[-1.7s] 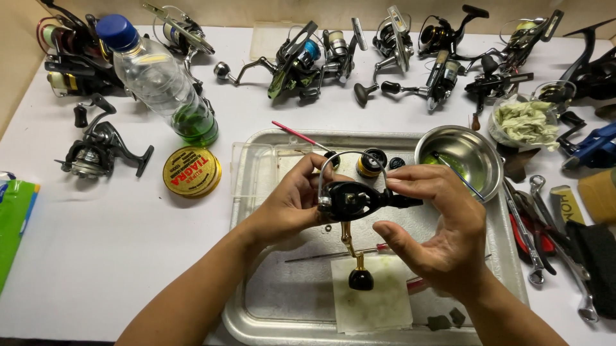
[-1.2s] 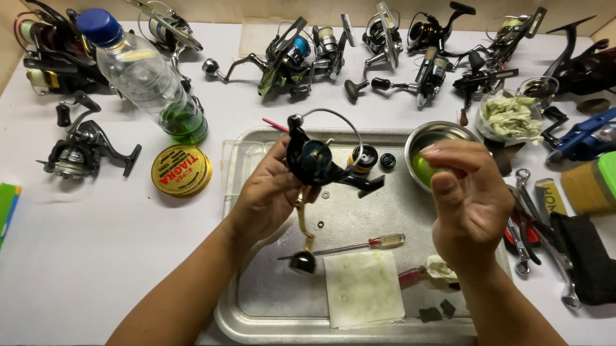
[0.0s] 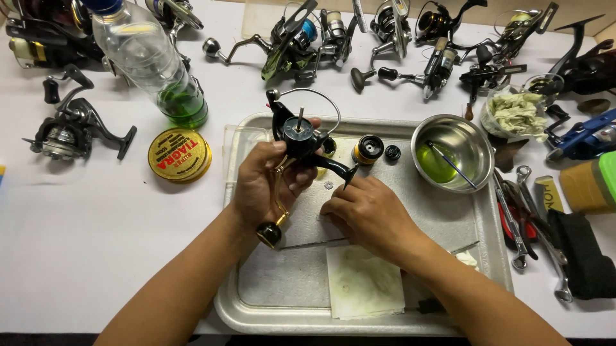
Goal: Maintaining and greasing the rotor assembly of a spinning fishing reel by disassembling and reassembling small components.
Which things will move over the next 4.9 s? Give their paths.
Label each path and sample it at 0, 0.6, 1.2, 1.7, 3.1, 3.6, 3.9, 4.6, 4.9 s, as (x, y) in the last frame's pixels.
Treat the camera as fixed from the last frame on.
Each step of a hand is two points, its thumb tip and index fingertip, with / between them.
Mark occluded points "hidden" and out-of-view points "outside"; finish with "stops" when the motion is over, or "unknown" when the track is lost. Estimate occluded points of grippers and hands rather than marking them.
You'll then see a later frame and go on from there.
black spinning reel with gold handle: (298, 144) (324, 166) (341, 182) stops
small dark rotor nut: (357, 194) (407, 164) hidden hidden hidden hidden hidden hidden hidden
left hand: (282, 146)/(315, 122) (332, 175)/(331, 150) (344, 195)/(353, 173) (346, 199)/(354, 174) (343, 200)/(356, 174) (344, 204)/(354, 168) stops
right hand: (327, 212)/(328, 212) (409, 173)/(406, 160) (369, 188)/(374, 178) (366, 191)/(375, 182) (361, 192)/(368, 178) (361, 188)/(369, 188) (362, 188)/(367, 186) stops

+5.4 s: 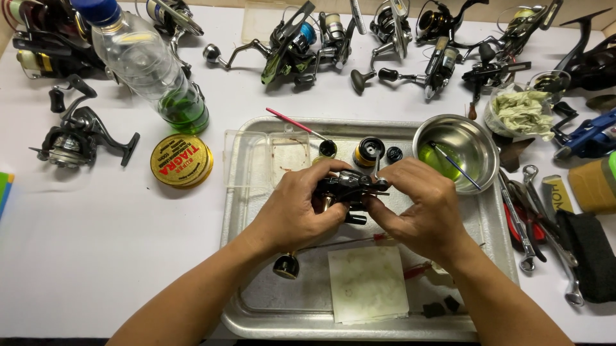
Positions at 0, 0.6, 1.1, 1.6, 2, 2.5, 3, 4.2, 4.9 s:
left hand: (344, 209)/(355, 172) (344, 209)/(355, 172) (345, 210)/(355, 173) (345, 210)/(356, 172) (343, 210)/(356, 175) (342, 206)/(351, 172) (345, 210)/(351, 178) (345, 215)/(350, 190) (344, 215)/(349, 193)

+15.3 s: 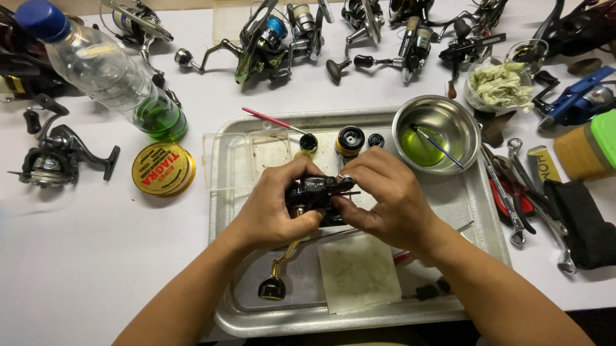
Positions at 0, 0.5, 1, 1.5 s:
black spinning reel with gold handle: (311, 195) (293, 172) (281, 158) (278, 161)
crumpled stained white tissue: hidden (437, 249) (437, 249) (451, 253)
left hand: (319, 216)/(327, 184) (298, 177)/(304, 156) (277, 166)/(282, 142) (274, 172)/(281, 142)
right hand: (329, 194)/(339, 185) (375, 158)/(381, 147) (419, 236)/(414, 223) (445, 248)/(443, 241)

